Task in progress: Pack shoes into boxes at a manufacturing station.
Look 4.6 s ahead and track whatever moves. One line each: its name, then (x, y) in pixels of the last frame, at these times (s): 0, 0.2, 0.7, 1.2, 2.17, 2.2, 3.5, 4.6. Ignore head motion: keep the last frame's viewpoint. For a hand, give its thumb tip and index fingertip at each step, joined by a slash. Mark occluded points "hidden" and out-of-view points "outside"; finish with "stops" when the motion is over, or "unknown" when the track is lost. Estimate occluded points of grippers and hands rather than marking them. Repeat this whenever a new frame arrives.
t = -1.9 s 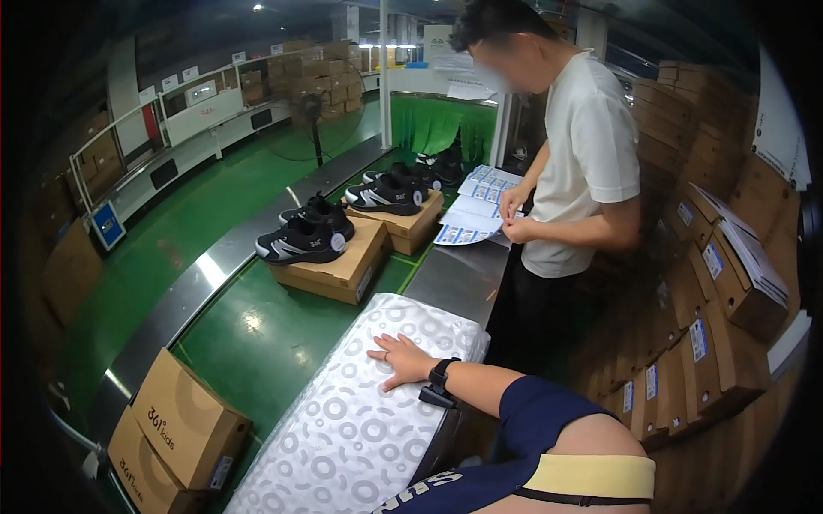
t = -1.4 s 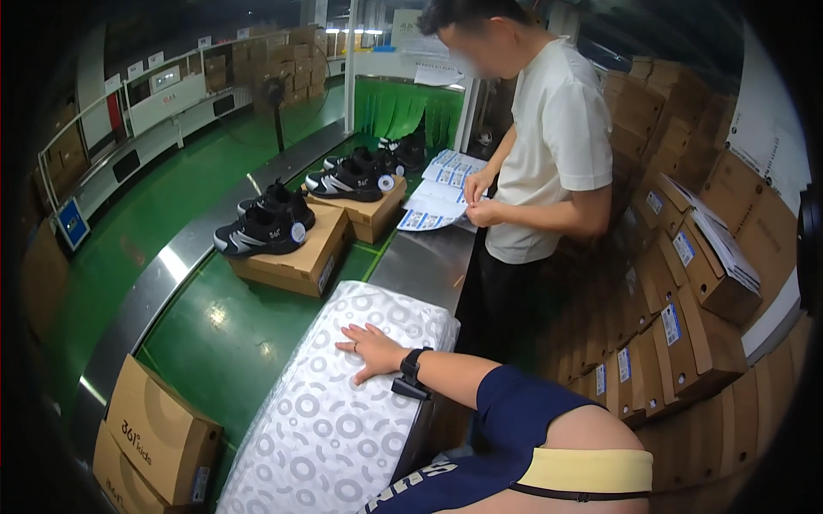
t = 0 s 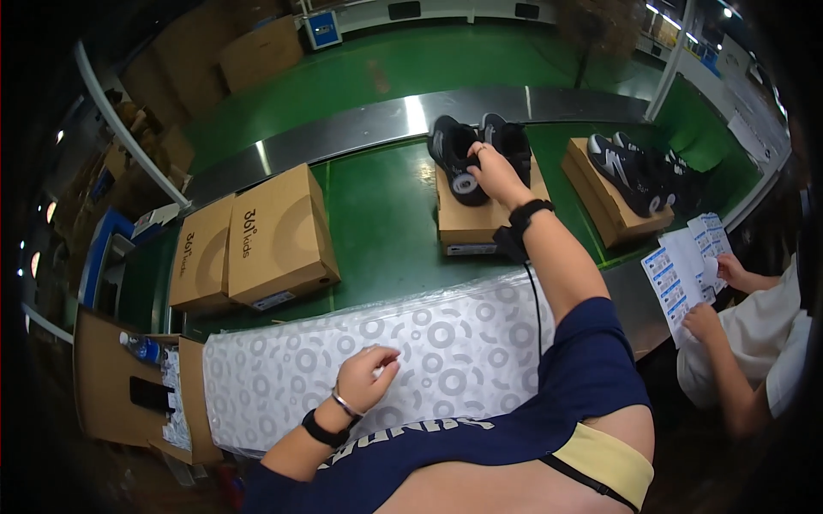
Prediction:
black and silver sneaker: (457, 157) (442, 218) (361, 369) (346, 391) hidden hidden hidden hidden
patterned tissue paper sheet: (379, 353) (379, 353) (379, 353) (342, 391) (430, 353) (431, 352) (458, 350) (428, 353)
left hand: (393, 365)/(393, 353) (405, 343)/(383, 296) (291, 365)/(289, 360) (254, 413)/(227, 406) (439, 391)/(456, 353) (442, 393)/(458, 352) (356, 401)/(360, 361) (343, 365)/(338, 321)
right hand: (469, 170)/(473, 153) (465, 214)/(469, 190) (368, 303)/(376, 283) (347, 336)/(363, 313) (485, 221)/(496, 206) (487, 209)/(504, 188) (513, 369)/(515, 358) (517, 306)/(536, 272)

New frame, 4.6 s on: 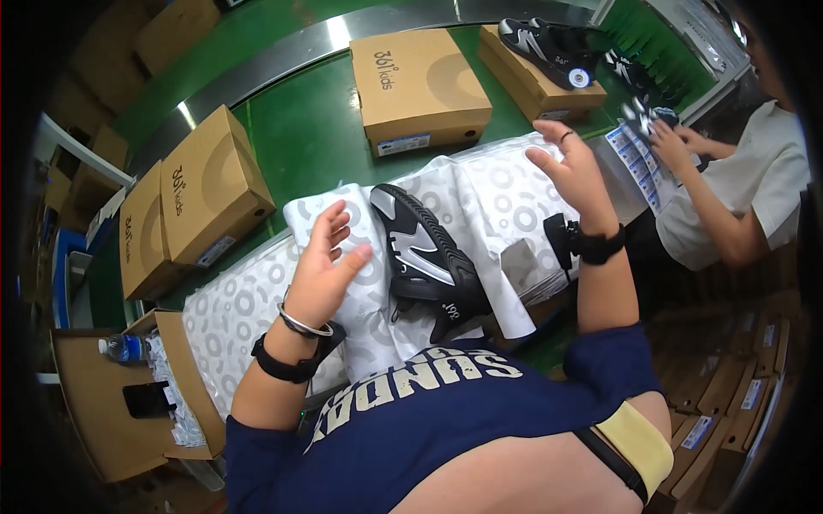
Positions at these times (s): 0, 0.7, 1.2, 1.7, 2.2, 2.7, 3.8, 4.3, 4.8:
black and silver sneaker: (428, 257) (428, 257) hidden hidden hidden hidden hidden (438, 82) (356, 155)
brown 361 kids shoebox: (418, 90) (418, 90) (418, 90) (418, 90) (418, 90) (369, 102) (353, 123) stops
patterned tissue paper sheet: (431, 238) (448, 239) (418, 278) (401, 275) (401, 251) (394, 251) (408, 247) (367, 110) (313, 119)
left hand: (363, 244)/(341, 204) (384, 274)/(381, 222) (363, 200)/(330, 164) (331, 243)/(269, 211) (350, 275)/(300, 237) (295, 194)/(285, 202) (380, 297)/(346, 258) (253, 72)/(287, 97) (259, 151)/(240, 130)
right hand: (531, 154)/(540, 124) (534, 174)/(515, 172) (358, 98)/(343, 77) (428, 187)/(416, 172) (432, 149)/(428, 153) (421, 154)/(400, 124) (486, 278)/(465, 230) (499, 17)/(450, 38) (349, 125)/(346, 111)

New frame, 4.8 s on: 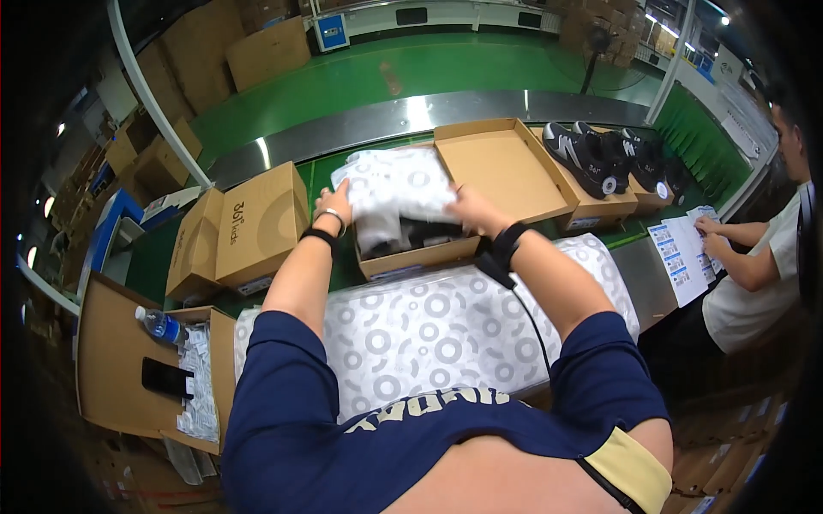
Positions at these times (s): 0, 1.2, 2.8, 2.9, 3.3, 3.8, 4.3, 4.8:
brown 361 kids shoebox: (424, 238) (399, 214) (354, 193) (324, 192) (295, 199) stops
black and silver sneaker: (579, 159) (579, 159) (579, 159) (579, 159) (537, 163) (575, 405) (397, 354) (383, 359)
brown 361 kids shoebox: (598, 203) (598, 203) (549, 203) (515, 191) stops
patterned tissue paper sheet: (431, 334) (431, 334) (431, 334) (431, 334) (431, 334) (431, 334) (431, 334) (367, 344)
left hand: (343, 204)/(329, 179) (308, 200)/(309, 199) (363, 234)/(376, 225) (329, 251)/(330, 234) (471, 262)/(469, 238) (486, 304)/(468, 269) (295, 361)/(277, 358) (289, 383)/(266, 375)
right hand: (431, 204)/(429, 191) (502, 230)/(505, 224) (528, 217)/(555, 226) (530, 191)/(554, 158) (548, 164)/(541, 160) (579, 303)/(582, 255) (413, 271)/(419, 258) (417, 277)/(426, 265)

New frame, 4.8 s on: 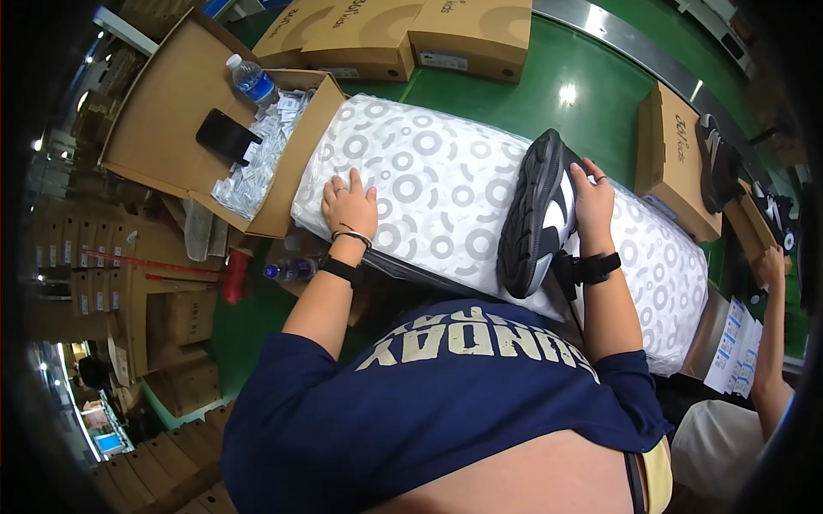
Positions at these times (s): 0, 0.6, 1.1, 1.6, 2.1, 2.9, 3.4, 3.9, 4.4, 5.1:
black and silver sneaker: (540, 212) (702, 160) hidden hidden hidden hidden hidden hidden hidden hidden
black and silver sneaker: (718, 164) (718, 164) (705, 158) (700, 186) (604, 252) (604, 252) hidden hidden hidden hidden
brown 361 kids shoebox: (675, 161) (675, 161) (675, 161) (675, 161) (675, 161) (675, 161) (682, 157) (624, 101) (632, 121) (631, 119)
patterned tissue paper sheet: (457, 199) (546, 159) (546, 229) (549, 232) (604, 252) (601, 225) (559, 224) (572, 235) (572, 235) (578, 231)
left hand: (371, 191)/(350, 171) (593, 273)/(625, 221) (554, 252)/(579, 223) (553, 252)/(583, 219) (550, 243)/(584, 210) (621, 137)/(615, 150) (559, 110)/(556, 114) (567, 129)/(557, 93) (558, 118)/(575, 76) (540, 235)/(530, 171)
right hand: (574, 164)/(583, 161) (623, 165)/(619, 134) (718, 186)/(736, 190) (684, 233)/(704, 225) (661, 316)/(666, 311) (604, 321)/(613, 312) (680, 212)/(694, 191) (624, 166)/(664, 139) (689, 203)/(695, 207) (612, 296)/(619, 251)

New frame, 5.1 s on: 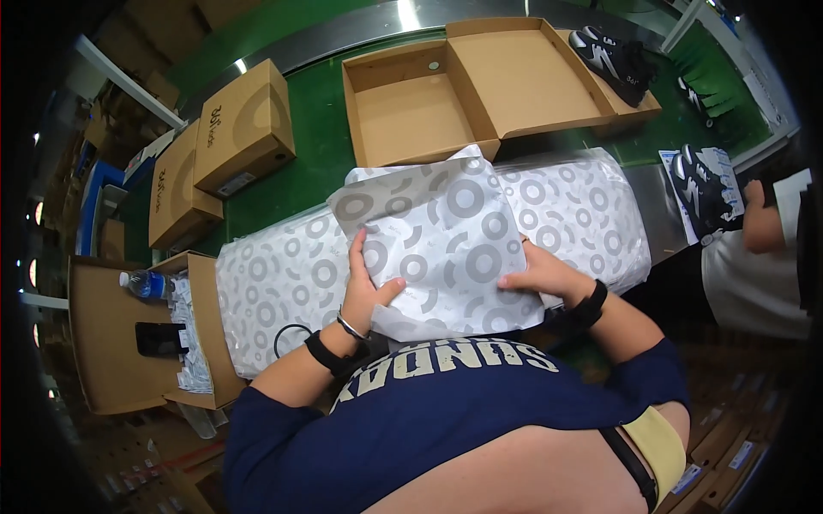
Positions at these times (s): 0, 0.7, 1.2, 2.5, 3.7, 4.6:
brown 361 kids shoebox: (244, 128) (235, 127) (221, 140) stops
brown 361 kids shoebox: (418, 109) (402, 115) (405, 106) (401, 122) (359, 86) (324, 108)
patterned tissue paper sheet: (440, 244) (400, 96) (400, 96) (400, 96) hidden hidden
black and silver sneaker: (610, 66) (610, 66) (610, 66) (610, 66) (610, 66) (417, 216)
brown 361 kids shoebox: (621, 105) (621, 105) (621, 105) (621, 105) (543, 93) (476, 97)
left hand: (402, 279)/(365, 229) (284, 147)/(274, 133) (199, 318)/(198, 326) (176, 172)/(183, 171) (329, 163)/(318, 117) (429, 151)/(444, 150)
right hand: (502, 283)/(493, 229) (435, 156)/(424, 128) (437, 131)/(422, 126) (524, 177)/(525, 164) (503, 107)/(542, 108) (451, 251)/(413, 128)

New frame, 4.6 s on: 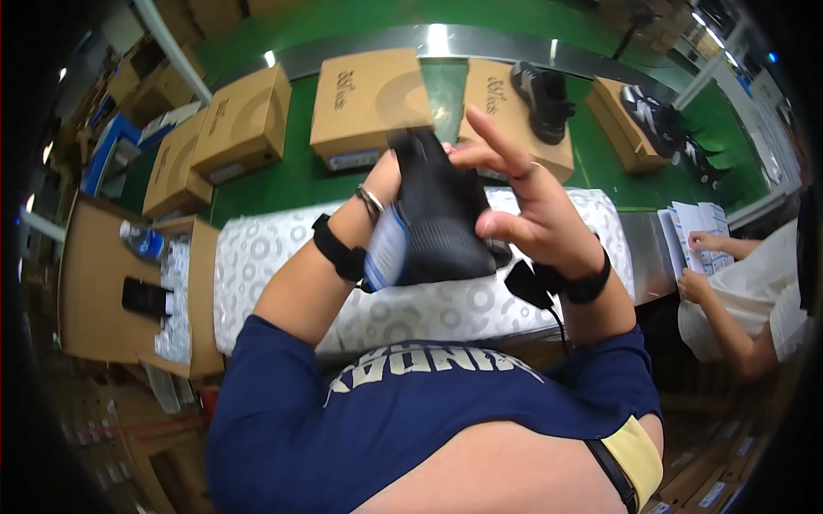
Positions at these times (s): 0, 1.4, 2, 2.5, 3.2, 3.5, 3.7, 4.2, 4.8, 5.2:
black and silver sneaker: (431, 218) (392, 265) hidden hidden hidden hidden hidden hidden hidden hidden
black and silver sneaker: (541, 100) (541, 100) (541, 100) (526, 118) (510, 217) (487, 263) (487, 263) (487, 263) hidden hidden
brown 361 kids shoebox: (512, 122) (512, 122) (512, 122) (512, 122) (512, 122) (512, 122) (512, 122) (512, 122) (486, 114) (440, 117)
patterned tissue paper sheet: (418, 296) (329, 268) (426, 261) (428, 256) (429, 239) (467, 265) (465, 269) (465, 239) (426, 253) (430, 247)
left hand: (458, 159)/(469, 161) (312, 268)/(293, 226) (412, 277)/(426, 231) (417, 274)/(436, 233) (492, 330)/(513, 304) (418, 256)/(426, 216) (398, 268)/(401, 226) (428, 182)/(412, 170) (376, 196)/(356, 146) (419, 244)/(404, 181)
right hand: (473, 233)/(454, 132) (384, 177)/(407, 145) (530, 159)/(546, 142) (524, 119)/(536, 110) (511, 261)/(513, 239) (577, 266)/(577, 262) (594, 275)/(596, 269) (486, 322)/(482, 315) (504, 169)/(505, 123) (552, 140)/(545, 137)

